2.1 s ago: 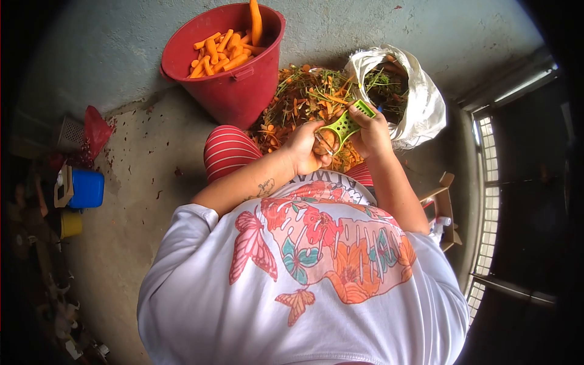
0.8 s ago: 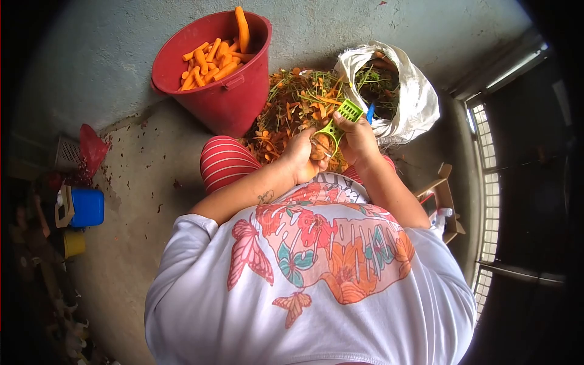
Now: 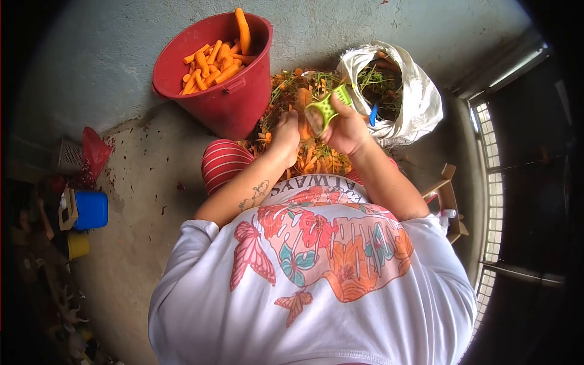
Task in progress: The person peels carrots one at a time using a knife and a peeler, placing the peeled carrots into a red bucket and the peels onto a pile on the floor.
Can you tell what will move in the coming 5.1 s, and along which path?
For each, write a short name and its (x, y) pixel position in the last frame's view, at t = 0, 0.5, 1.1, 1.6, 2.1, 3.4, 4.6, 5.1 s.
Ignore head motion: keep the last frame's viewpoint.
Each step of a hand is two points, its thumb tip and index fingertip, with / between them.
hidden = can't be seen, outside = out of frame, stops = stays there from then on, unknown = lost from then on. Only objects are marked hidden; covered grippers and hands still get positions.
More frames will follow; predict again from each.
green peeler: (328, 108) (332, 118) (365, 92) (330, 117) (353, 87) (369, 85) (363, 85) (332, 114)
carrot: (305, 114) (310, 122) (311, 124) (309, 123) (309, 128) (302, 122) (303, 121) (309, 125)
left hand: (292, 109)/(302, 111) (297, 113)/(315, 117) (298, 115)/(317, 123) (299, 116)/(317, 119) (297, 122)/(315, 128) (292, 115)/(309, 121) (291, 111)/(310, 116) (297, 117)/(314, 120)
right hand: (334, 94)/(320, 96) (336, 102)/(331, 100) (367, 83)/(365, 86) (331, 103)/(328, 102) (346, 85)/(346, 87) (364, 79)/(364, 81) (363, 77)/(361, 79) (332, 99)/(330, 102)

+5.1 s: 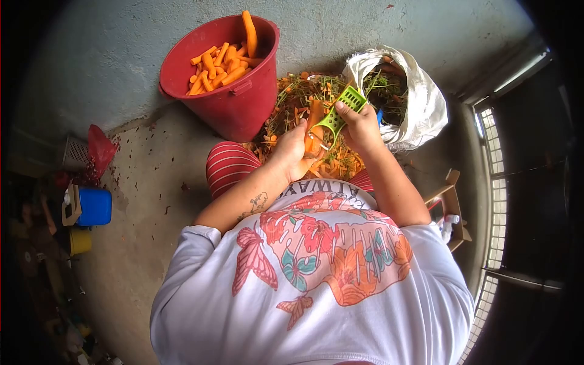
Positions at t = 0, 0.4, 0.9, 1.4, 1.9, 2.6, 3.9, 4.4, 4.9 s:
green peeler: (337, 117) (367, 87) (334, 121) (358, 91) (328, 119) (346, 101) (336, 126) (348, 103) (343, 131)
carrot: (314, 128) (313, 132) (312, 126) (310, 130) (307, 126) (311, 141) (306, 130) (314, 146) (303, 125)
left hand: (303, 120)/(319, 123) (301, 121)/(319, 128) (303, 116)/(321, 118) (300, 120)/(320, 126) (295, 115)/(313, 116) (300, 123)/(322, 132) (296, 118)/(317, 118) (304, 126)/(327, 136) (293, 115)/(312, 122)
right hand: (338, 102)/(335, 105) (366, 78)/(363, 81) (334, 107)/(330, 110) (358, 83)/(357, 86) (328, 104)/(325, 109) (346, 88)/(344, 90) (336, 113)/(332, 116) (350, 90)/(348, 91) (350, 114)/(325, 108)

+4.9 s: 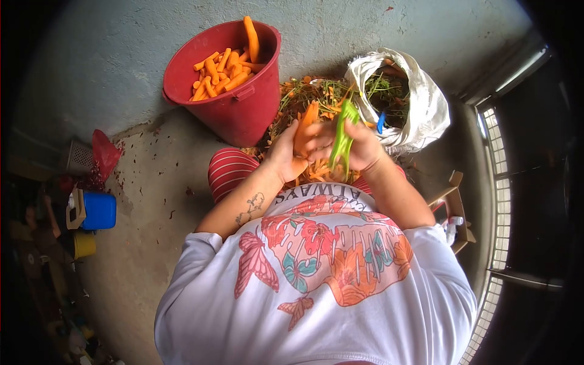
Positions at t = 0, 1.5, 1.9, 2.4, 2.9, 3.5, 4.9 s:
green peeler: (344, 135) (343, 124) (365, 110) (331, 133) (331, 136) (350, 110) (333, 136)
carrot: (306, 130) (314, 142) (310, 136) (312, 139) (312, 144) (319, 154) (314, 143)
left hand: (296, 120)/(315, 127) (305, 128)/(321, 132) (300, 126)/(319, 131) (302, 129)/(319, 129) (295, 128)/(320, 129) (308, 141)/(321, 142) (304, 135)/(322, 138)
right hand: (352, 119)/(327, 113) (348, 107)/(327, 108) (373, 101)/(366, 104) (334, 116)/(328, 123) (332, 120)/(327, 125) (352, 97)/(350, 100) (330, 123)/(328, 127)

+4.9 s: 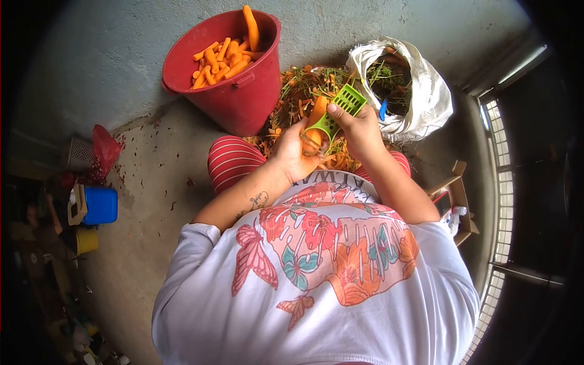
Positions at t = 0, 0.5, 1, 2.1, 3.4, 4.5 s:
green peeler: (334, 118) (352, 102) (367, 103) (342, 118) (361, 82) (335, 121)
blue-handled knife: (383, 108) (383, 108) (383, 108) (383, 108) hidden (321, 110)
carrot: (315, 126) (322, 138) (312, 125) (319, 137) (290, 123) (304, 110)
left hand: (305, 118)/(324, 121) (311, 124)/(334, 133) (303, 119)/(325, 125) (311, 125)/(331, 134) (280, 102)/(293, 109) (316, 115)/(307, 103)
right hand: (331, 104)/(329, 109) (350, 90)/(348, 94) (373, 85)/(357, 88) (343, 102)/(339, 107) (351, 88)/(358, 80) (333, 128)/(328, 110)

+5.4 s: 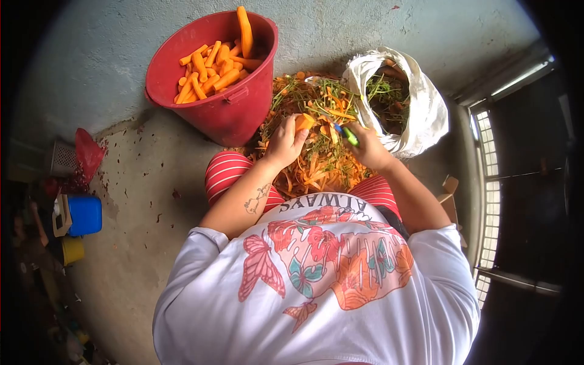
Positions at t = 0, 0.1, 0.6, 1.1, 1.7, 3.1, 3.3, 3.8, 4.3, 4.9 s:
green peeler: (350, 137) (341, 146) (361, 138) (352, 158) (410, 124) (432, 102) (411, 103) (346, 150) (346, 145) (336, 140)
blue-handled knife: (337, 127) (325, 136) (351, 132) (337, 146) (407, 116) (420, 122) (410, 95) (340, 143) (339, 154) (338, 166)
carrot: (301, 125) (303, 129) (309, 135) (308, 137) hidden hidden hidden hidden hidden hidden
carrot: hidden hidden hidden hidden hidden (418, 97) (399, 92) (309, 139) (316, 154) (295, 131)
left hand: (308, 130)/(300, 117) (312, 134)/(304, 120) (317, 144)/(309, 127) (316, 145)/(311, 126) (235, 64)/(224, 50) (247, 71)/(238, 74) (312, 90)/(311, 87) (321, 144)/(316, 130) (321, 172)/(323, 147) (294, 123)/(293, 126)
right hand: (346, 144)/(344, 128) (344, 155)/(336, 134) (361, 147)/(360, 136) (356, 163)/(348, 145) (407, 131)/(410, 128) (420, 97)/(425, 95) (401, 98)/(406, 86) (337, 155)/(340, 138) (341, 148)/(341, 136) (323, 138)/(326, 143)

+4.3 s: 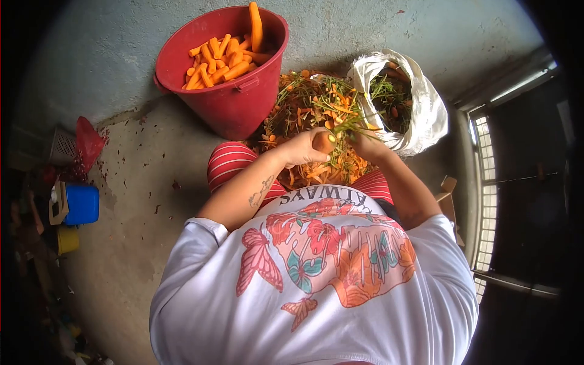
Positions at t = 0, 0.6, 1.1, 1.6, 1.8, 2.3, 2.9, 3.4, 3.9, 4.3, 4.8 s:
green peeler: (351, 137) (342, 131) (331, 128) (333, 126) (332, 124) (387, 92) (362, 112) (339, 130) (343, 131) (366, 115) (337, 133)
blue-handled knife: (346, 144) (344, 155) (333, 149) (333, 146) (332, 142) (386, 119) stops
carrot: (323, 143) (302, 122) (302, 117) (304, 113) (304, 111) (300, 107) (318, 131) (315, 145) (319, 148) (314, 135) (314, 141)
left hand: (327, 160)/(329, 137) (302, 114)/(300, 117) (302, 109)/(297, 114) (304, 104)/(298, 109) (303, 105)/(299, 108) (290, 100)/(299, 104) (312, 122)/(324, 131) (312, 132)/(321, 142) (314, 137)/(325, 146) (304, 127)/(315, 137) (304, 130)/(318, 136)
right hand: (347, 140)/(346, 129) (330, 129)/(332, 134) (319, 126)/(321, 126) (321, 124)/(323, 123) (321, 123)/(321, 124) (381, 96)/(394, 100) (367, 102)/(357, 106) (339, 120)/(338, 122) (346, 121)/(346, 124) (370, 106)/(363, 109) (343, 120)/(338, 120)

